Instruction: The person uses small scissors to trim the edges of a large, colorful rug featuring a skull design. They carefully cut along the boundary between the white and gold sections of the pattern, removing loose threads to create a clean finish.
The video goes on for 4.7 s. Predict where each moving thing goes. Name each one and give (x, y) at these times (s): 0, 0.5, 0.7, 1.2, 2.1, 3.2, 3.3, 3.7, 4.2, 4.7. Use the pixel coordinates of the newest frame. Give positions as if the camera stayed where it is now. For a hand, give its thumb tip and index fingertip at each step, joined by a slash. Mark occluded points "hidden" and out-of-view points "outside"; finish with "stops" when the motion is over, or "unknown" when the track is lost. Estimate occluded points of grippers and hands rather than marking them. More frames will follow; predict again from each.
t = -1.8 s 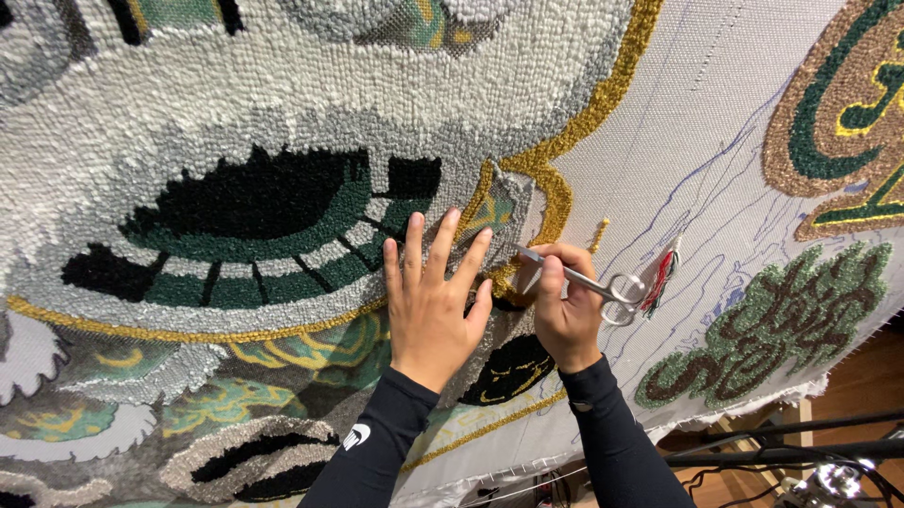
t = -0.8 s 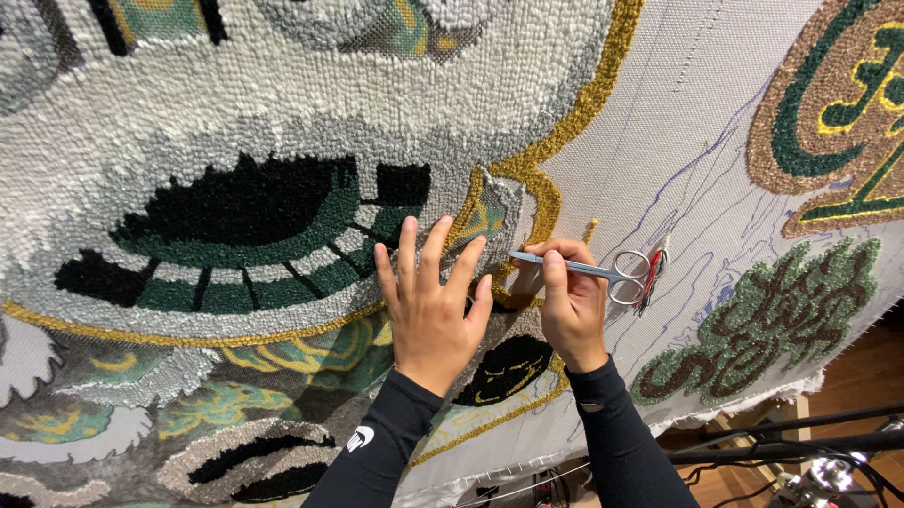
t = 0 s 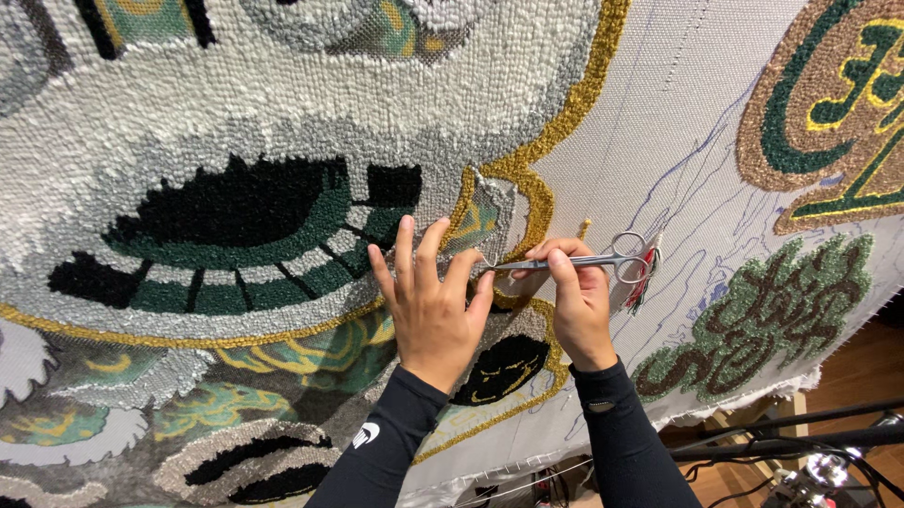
small silver scissors: (576, 261) (586, 261) (587, 261) (573, 275) (531, 277) (544, 278) (538, 277) (544, 278) stops
left hand: (489, 275)/(475, 260) (486, 270)/(483, 265) (481, 271)/(473, 272) (468, 285)/(463, 279) (463, 283)/(452, 237) stops
right hand: (556, 254)/(540, 256) (568, 253)/(552, 254) (570, 250)/(553, 254) (544, 264)/(531, 257) (493, 260)/(495, 249) (509, 259)/(506, 250) (503, 258)/(502, 252) (508, 259)/(505, 252) stops

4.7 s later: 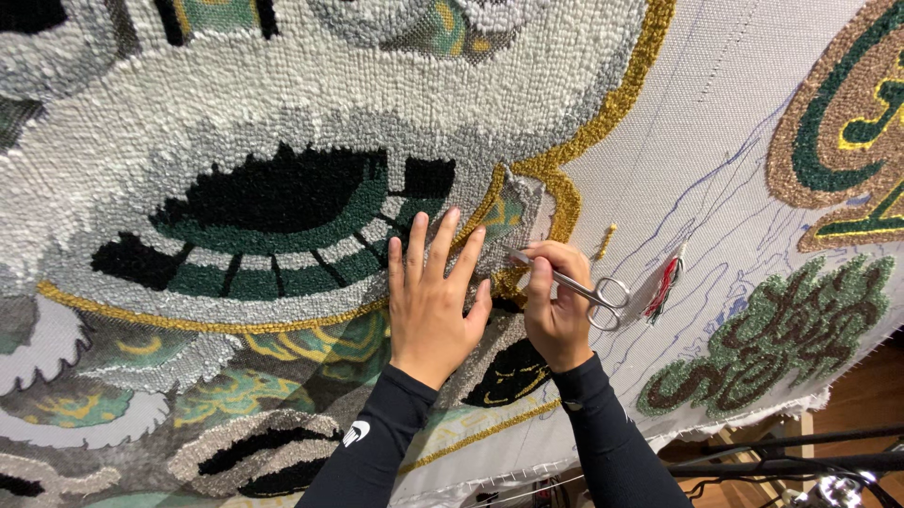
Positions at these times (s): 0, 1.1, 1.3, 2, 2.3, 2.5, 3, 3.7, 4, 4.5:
small silver scissors: (573, 285) (552, 286) (546, 284) (564, 288) (557, 283) (560, 289) (550, 284) (554, 279) (604, 268) (624, 244)
left hand: (484, 286)/(479, 229) (482, 285)/(478, 231) (481, 285)/(476, 228) (483, 285)/(477, 228) (483, 284)/(477, 227) (481, 286)/(476, 230) (481, 287)/(477, 231) (479, 286)/(473, 230) (494, 294)/(483, 233) (509, 288)/(500, 221)
right hand: (538, 260)/(532, 253) (514, 261)/(512, 254) (510, 261)/(508, 255) (529, 262)/(521, 257) (522, 261)/(516, 255) (524, 264)/(518, 260) (509, 259)/(505, 254) (517, 258)/(514, 252) (575, 253)/(563, 244) (574, 235)/(573, 212)

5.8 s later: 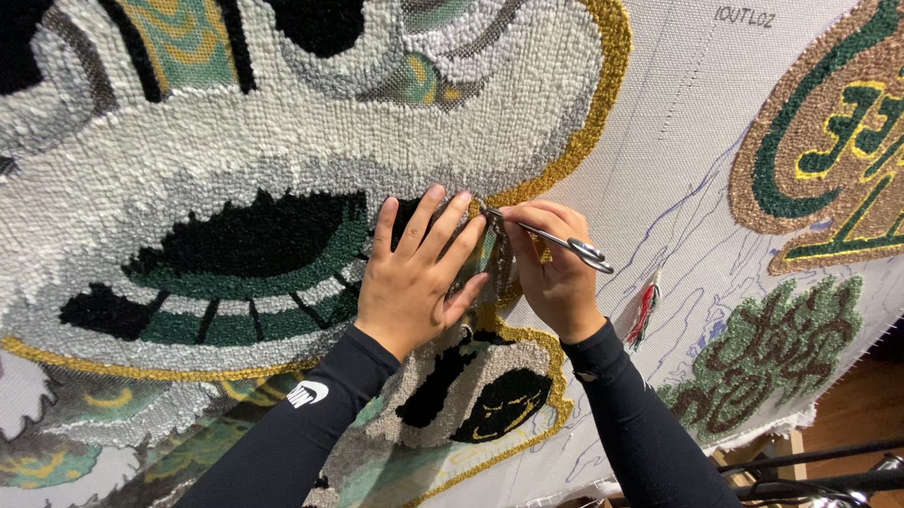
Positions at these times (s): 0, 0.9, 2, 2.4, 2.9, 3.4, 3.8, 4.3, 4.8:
small silver scissors: (555, 240) (575, 241) (568, 241) (566, 237) (572, 239) (570, 238) (559, 237) (570, 239) (566, 231)

